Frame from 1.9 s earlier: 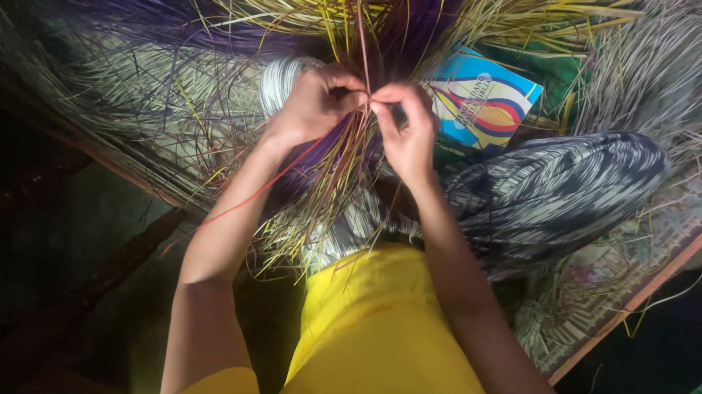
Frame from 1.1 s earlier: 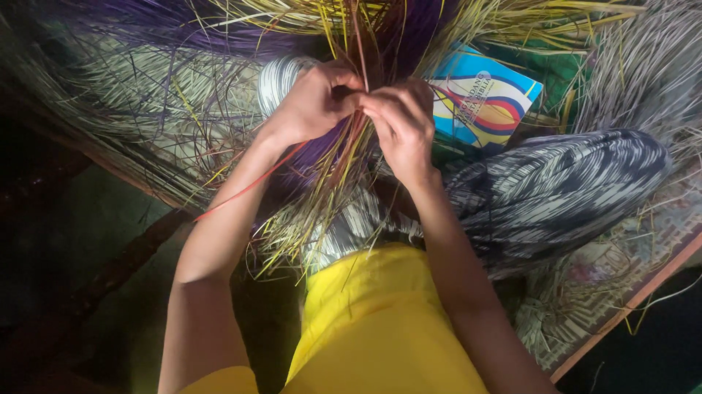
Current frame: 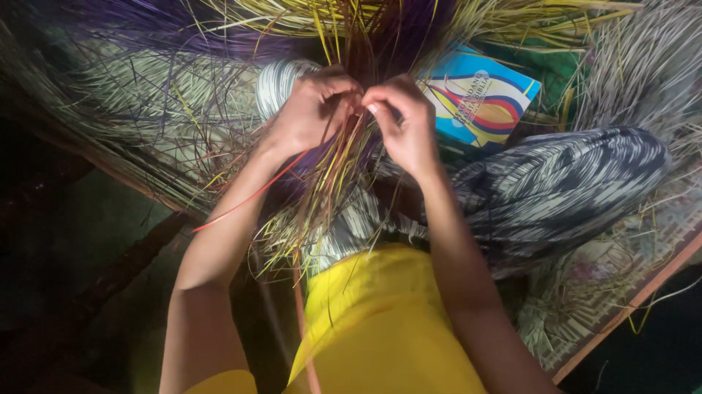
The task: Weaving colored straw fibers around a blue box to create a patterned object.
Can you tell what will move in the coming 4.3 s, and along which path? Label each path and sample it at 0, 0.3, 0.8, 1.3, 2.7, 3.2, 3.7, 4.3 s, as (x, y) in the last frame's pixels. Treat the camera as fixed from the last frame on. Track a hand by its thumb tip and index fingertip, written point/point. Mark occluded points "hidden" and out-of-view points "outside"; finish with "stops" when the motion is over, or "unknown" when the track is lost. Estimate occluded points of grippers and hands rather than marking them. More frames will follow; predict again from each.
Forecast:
red and yellow woven straw piece: (360, 109) (362, 107) (357, 108) (356, 108) (357, 110) (353, 116) (341, 141) (346, 147)
left hand: (348, 98)/(361, 106) (360, 105)/(362, 106) (356, 100)/(356, 106) (358, 112)/(359, 114) (358, 95)/(355, 102) (355, 103)/(355, 107) (354, 145)/(351, 149) (342, 158)/(342, 151)
right hand: (372, 102)/(367, 105) (371, 103)/(378, 88) (360, 124)/(369, 105) (363, 87)/(369, 97) (383, 87)/(383, 96) (369, 139)/(357, 109) (349, 151)/(327, 142) (424, 73)/(412, 77)

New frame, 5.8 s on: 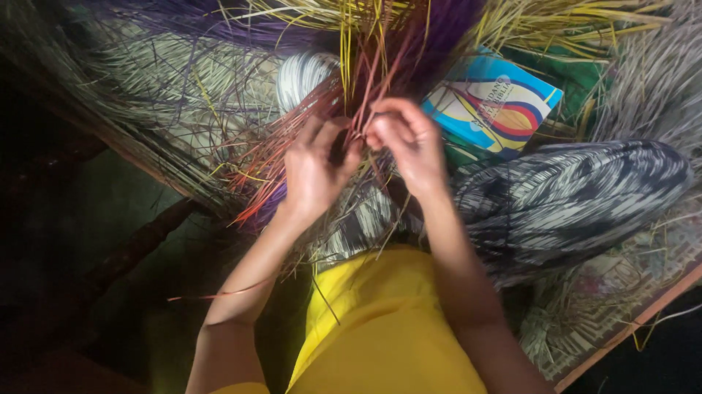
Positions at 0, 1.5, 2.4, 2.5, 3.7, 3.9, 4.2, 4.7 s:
left hand: (358, 145)/(349, 130) (347, 129)/(335, 112) (337, 121)/(333, 115) (336, 122)/(333, 116) (339, 125)/(335, 120) (339, 124)/(336, 121) (341, 125)/(337, 121) (345, 124)/(339, 119)
right hand: (374, 121)/(373, 107) (363, 135)/(371, 113) (378, 138)/(374, 114) (376, 137)/(374, 112) (356, 130)/(364, 107) (358, 128)/(366, 106) (361, 120)/(369, 105) (358, 124)/(364, 106)

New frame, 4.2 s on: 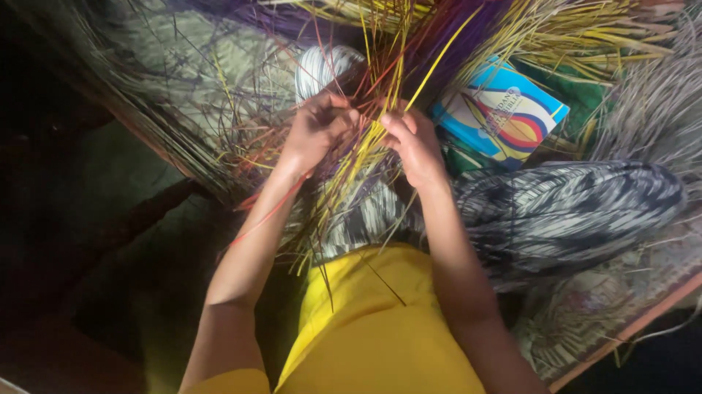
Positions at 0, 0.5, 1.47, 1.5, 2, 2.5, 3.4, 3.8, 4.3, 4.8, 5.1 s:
red and yellow woven straw piece: (369, 123) (367, 121) (368, 125) (368, 125) (365, 123) (367, 124) (386, 132) (382, 118) (370, 108) (376, 124) (378, 111)
left hand: (357, 118)/(353, 113) (362, 116)/(356, 111) (366, 118)/(361, 108) (367, 117)/(361, 108) (362, 117)/(359, 108) (361, 117)/(359, 110) (371, 120)/(378, 111) (374, 104)/(376, 104) (357, 102)/(366, 86) (370, 152)/(379, 163) (366, 137)/(372, 156)
right hand: (378, 114)/(385, 101) (374, 118)/(381, 101) (367, 122)/(378, 98) (366, 122)/(378, 97) (368, 122)/(379, 97) (367, 122)/(378, 96) (397, 104)/(394, 76) (373, 102)/(385, 74) (393, 61)/(377, 62) (435, 3)/(421, 40) (418, 20)/(398, 1)

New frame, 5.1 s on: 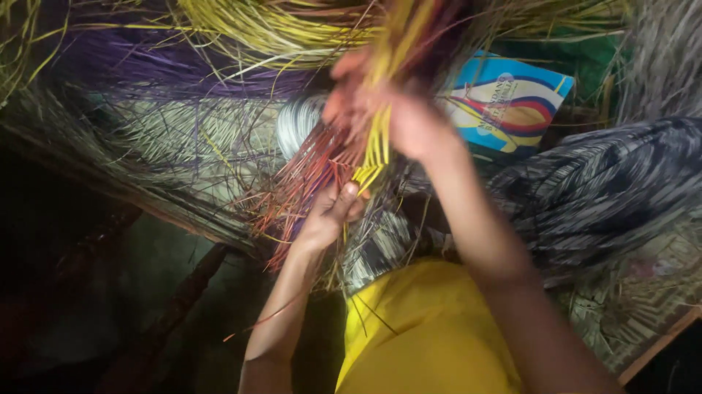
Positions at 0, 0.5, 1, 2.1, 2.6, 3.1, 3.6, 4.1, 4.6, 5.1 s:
red and yellow woven straw piece: (353, 171) (369, 160) (369, 137) (365, 141) (365, 142) (355, 154) (376, 158) (361, 157) (369, 152) (375, 170)
left hand: (353, 188)/(366, 199) (396, 178)/(394, 186) (406, 139)/(394, 155) (405, 142)/(395, 148) (402, 137)/(395, 142) (393, 154)/(382, 169) (401, 162)/(377, 196) (370, 158)/(391, 193) (379, 145)/(394, 166) (388, 168)/(387, 196)
right hand: (358, 92)/(335, 77) (334, 113)/(343, 144) (385, 144)/(390, 129) (392, 138)/(381, 129) (394, 151)/(386, 137) (351, 205)/(368, 168) (352, 117)/(353, 102) (473, 14)/(374, 27) (362, 133)/(361, 103) (377, 168)/(360, 100)

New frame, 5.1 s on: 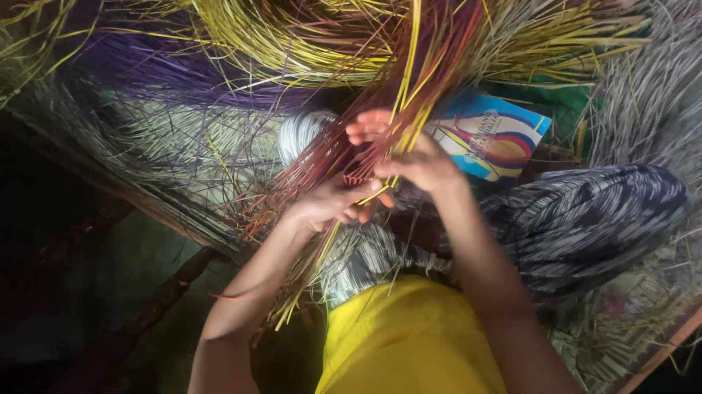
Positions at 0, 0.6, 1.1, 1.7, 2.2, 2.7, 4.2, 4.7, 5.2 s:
blue book with colorful cover: (488, 136) (488, 136) (488, 136) (488, 136) (495, 134) (502, 123) (341, 111) (326, 134) (324, 130)
red and yellow woven straw piece: (369, 181) (376, 164) (382, 160) (370, 156) (389, 168) (384, 168) (317, 175) (297, 180) (269, 195)
left hand: (381, 180)/(378, 207) (383, 157)/(375, 174) (382, 159)/(380, 167) (371, 150)/(373, 162) (394, 162)/(392, 174) (393, 163)/(391, 176) (319, 169)/(325, 187) (299, 176)/(303, 191) (266, 197)/(267, 203)
right hand: (371, 178)/(360, 116) (371, 149)/(375, 139) (374, 143)/(380, 128) (439, 119)/(421, 115) (442, 144)/(432, 144) (469, 126)/(455, 122) (333, 188)/(336, 181) (366, 176)/(384, 125) (387, 154)/(367, 125)

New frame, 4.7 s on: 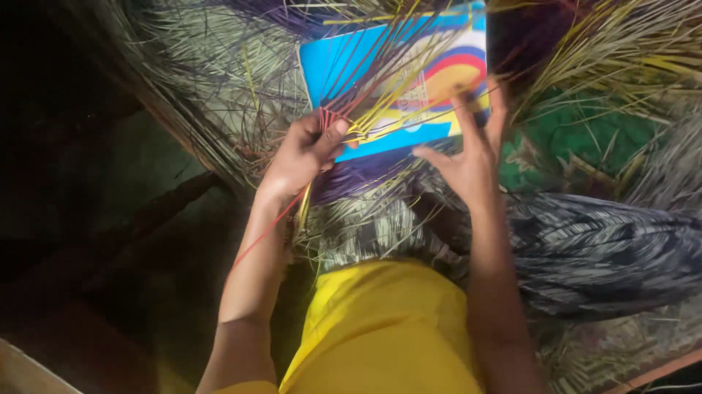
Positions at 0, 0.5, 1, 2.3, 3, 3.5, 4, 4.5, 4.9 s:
blue book with colorful cover: (397, 83) (395, 78) (403, 148) (403, 154) (404, 138) (402, 142) (399, 141) (400, 137) (409, 139)
red and yellow woven straw piece: (341, 127) (305, 134) (321, 167) (319, 146) (312, 140) (308, 133) (306, 135) (321, 142) (337, 140)
left hand: (345, 123)/(343, 141) (302, 135)/(299, 142) (330, 175)/(347, 159) (300, 128)/(301, 112) (292, 117)/(295, 110) (300, 103)/(304, 88) (303, 125)/(296, 101) (320, 144)/(295, 126) (318, 154)/(310, 151)
right hand: (413, 145)/(455, 94) (440, 128)/(440, 88) (432, 188)/(455, 136) (424, 189)/(452, 138) (389, 164)/(383, 129) (380, 171)/(338, 156) (356, 173)/(329, 150) (341, 200)/(353, 129) (361, 152)/(368, 134)

